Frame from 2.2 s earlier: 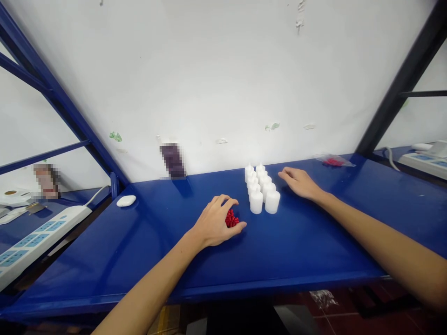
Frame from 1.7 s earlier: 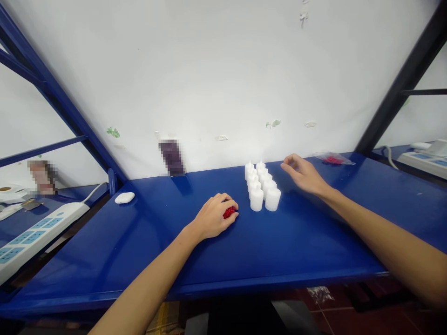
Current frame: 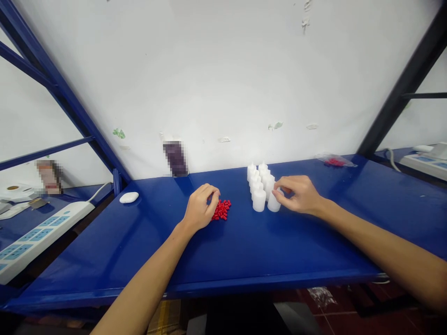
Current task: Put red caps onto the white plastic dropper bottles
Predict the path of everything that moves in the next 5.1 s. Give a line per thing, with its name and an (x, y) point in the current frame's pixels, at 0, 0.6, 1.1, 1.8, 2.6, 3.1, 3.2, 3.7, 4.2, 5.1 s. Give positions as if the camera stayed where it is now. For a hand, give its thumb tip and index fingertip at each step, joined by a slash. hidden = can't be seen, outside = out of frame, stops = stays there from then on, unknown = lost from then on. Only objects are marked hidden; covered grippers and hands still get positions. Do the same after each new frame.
white plastic dropper top: (275, 195) (252, 225) (248, 225) (232, 227) (252, 230) (252, 229) (251, 227) (254, 229) (199, 183) (197, 190)
white plastic dropper top: hidden hidden hidden hidden hidden hidden hidden hidden (237, 230) (245, 217)
small red cap: hidden hidden hidden (228, 215) hidden hidden hidden hidden (196, 178) (196, 184)
left hand: (217, 193)/(219, 199) (199, 196)/(197, 204) (207, 217)/(205, 216) (230, 217)/(232, 214) (253, 224)/(253, 231) (250, 221)/(250, 226) (249, 221)/(249, 225) (253, 227)/(254, 228) (198, 180)/(197, 181) (206, 209)/(209, 210)
right hand: (275, 191)/(278, 194) (249, 224)/(246, 222) (254, 220)/(261, 223) (227, 237)/(225, 234) (244, 220)/(235, 236) (244, 217)/(231, 232) (242, 215)/(231, 231) (241, 216)/(238, 218) (230, 233)/(227, 235) (239, 216)/(241, 226)

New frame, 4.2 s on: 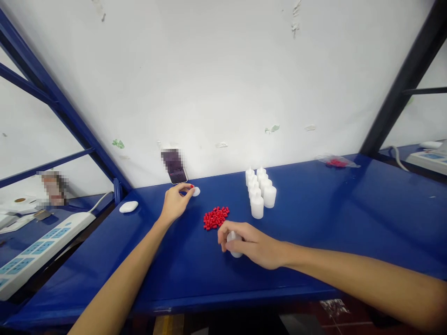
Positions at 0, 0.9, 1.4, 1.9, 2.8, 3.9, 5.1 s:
white plastic dropper top: (196, 191) (193, 199) stops
white plastic dropper top: (233, 240) (241, 226) (241, 221) (242, 225) (237, 216) (191, 197) (191, 197)
small red cap: hidden hidden hidden (230, 208) (229, 207) (189, 191) (189, 191)
left hand: (194, 188)/(194, 188) (203, 218)/(206, 218) (205, 224)/(207, 222) (230, 209)/(230, 210) (230, 208)/(230, 207) (219, 209)/(220, 212) (226, 223)/(231, 221)
right hand: (225, 245)/(221, 246) (233, 226)/(236, 237) (238, 214)/(234, 229) (239, 207)/(235, 231) (235, 206)/(231, 211) (226, 242)/(227, 243) (229, 223)/(228, 221)

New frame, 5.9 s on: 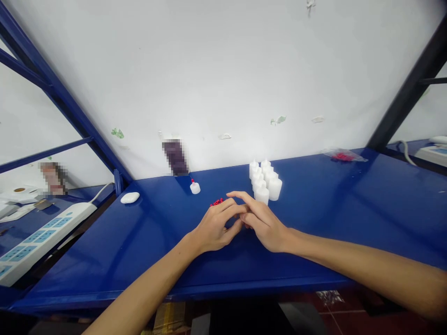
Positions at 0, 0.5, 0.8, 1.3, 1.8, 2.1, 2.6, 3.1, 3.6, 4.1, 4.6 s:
white plastic dropper top: (205, 188) (189, 178) (194, 184) stops
white plastic dropper top: hidden hidden (244, 223) hidden hidden hidden (249, 223) (236, 211) (224, 200) (213, 190) (193, 178)
white plastic dropper top: hidden hidden hidden hidden hidden hidden hidden hidden hidden (246, 220) (255, 230)
small red cap: (198, 185) (184, 175) (191, 176) (192, 177) (192, 177) (192, 177) (192, 177) (192, 177) (192, 177) hidden hidden
small red cap: (228, 230) (228, 230) (228, 230) (230, 228) (231, 227) (229, 207) (230, 203) hidden hidden hidden (187, 173)
left hand: (242, 220)/(250, 218) (186, 173)/(185, 173) (192, 178)/(192, 176) (210, 190)/(214, 190) (217, 198)/(220, 199) (227, 214)/(226, 213) (234, 214)/(229, 218) (240, 222)/(239, 226) (243, 227)/(241, 227) (202, 187)/(202, 195) (188, 174)/(186, 175)
right hand: (242, 213)/(227, 197) (233, 212)/(228, 218) (231, 224)/(227, 228) (233, 232)/(230, 236) (235, 226)/(233, 227) (230, 211)/(229, 216) (239, 198)/(231, 216) (242, 222)/(225, 201) (243, 222)/(224, 202) (233, 221)/(225, 200) (246, 247)/(232, 234)

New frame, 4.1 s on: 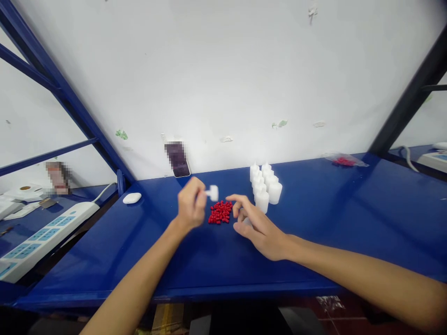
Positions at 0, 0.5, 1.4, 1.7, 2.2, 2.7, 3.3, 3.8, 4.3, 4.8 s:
white plastic dropper top: (213, 193) (194, 180) stops
white plastic dropper top: (246, 223) (254, 233) (258, 192) (253, 196) (242, 208) (244, 211) (240, 212) (250, 213) (253, 219) (195, 167)
white plastic dropper top: (262, 197) (262, 197) (262, 197) (254, 204) (250, 210) (246, 217) (243, 222) (252, 219) (255, 224) (251, 218)
small red cap: hidden hidden hidden hidden hidden (211, 207) (239, 198) (246, 205) (215, 182) (187, 163)
left hand: (203, 189)/(203, 197) (189, 176)/(188, 177) (201, 188)/(204, 187) (213, 198)/(223, 195) (215, 201)/(222, 202) (211, 207)/(215, 208) (238, 199)/(239, 198) (248, 205)/(250, 208) (249, 211)/(255, 211) (189, 167)/(191, 167)
right hand: (233, 224)/(225, 203) (245, 250)/(231, 237) (262, 190)/(250, 188) (255, 200)/(244, 195) (236, 210)/(228, 214) (239, 209)/(228, 211) (232, 213)/(230, 216) (247, 197)/(247, 225) (245, 205)/(251, 229) (242, 202)/(249, 226)

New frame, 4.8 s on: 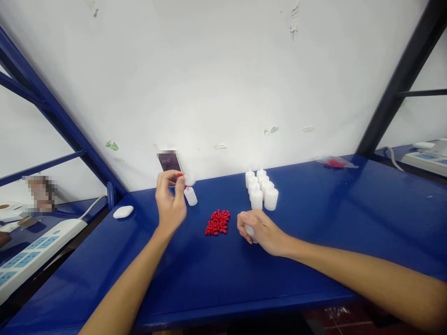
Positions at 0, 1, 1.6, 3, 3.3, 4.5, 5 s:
white plastic dropper top: (189, 179) (188, 188) stops
white plastic dropper top: (249, 229) (246, 228) (246, 229) (244, 225) (231, 219) (203, 205) hidden
small red cap: (181, 174) (186, 182) stops
left hand: (184, 178)/(185, 178) (215, 227)/(212, 227) (213, 232)/(213, 232) (238, 230)/(242, 234) (243, 232)/(247, 233) (202, 202)/(203, 195) (215, 213)/(220, 214)
right hand: (239, 213)/(247, 237) (235, 223)/(241, 238) (234, 223)/(241, 239) (235, 228)/(243, 236) (235, 229)/(244, 238) (242, 222)/(247, 231) (235, 223)/(240, 237)

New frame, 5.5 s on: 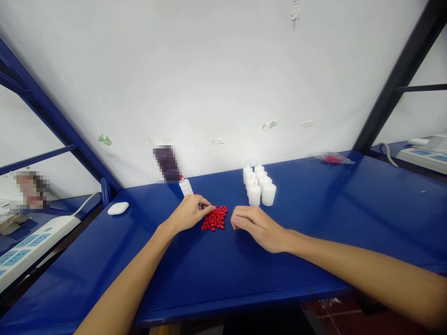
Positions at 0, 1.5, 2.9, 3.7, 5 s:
white plastic dropper top: hidden hidden hidden (245, 222) (198, 195)
left hand: (216, 207)/(214, 211) (205, 212)/(210, 214) (205, 221)/(206, 222) (236, 225)/(243, 224) (198, 190)/(198, 187)
right hand: (232, 217)/(237, 232) (234, 214)/(239, 231) (234, 214)/(240, 231) (234, 224)/(239, 232) (238, 222)/(246, 225)

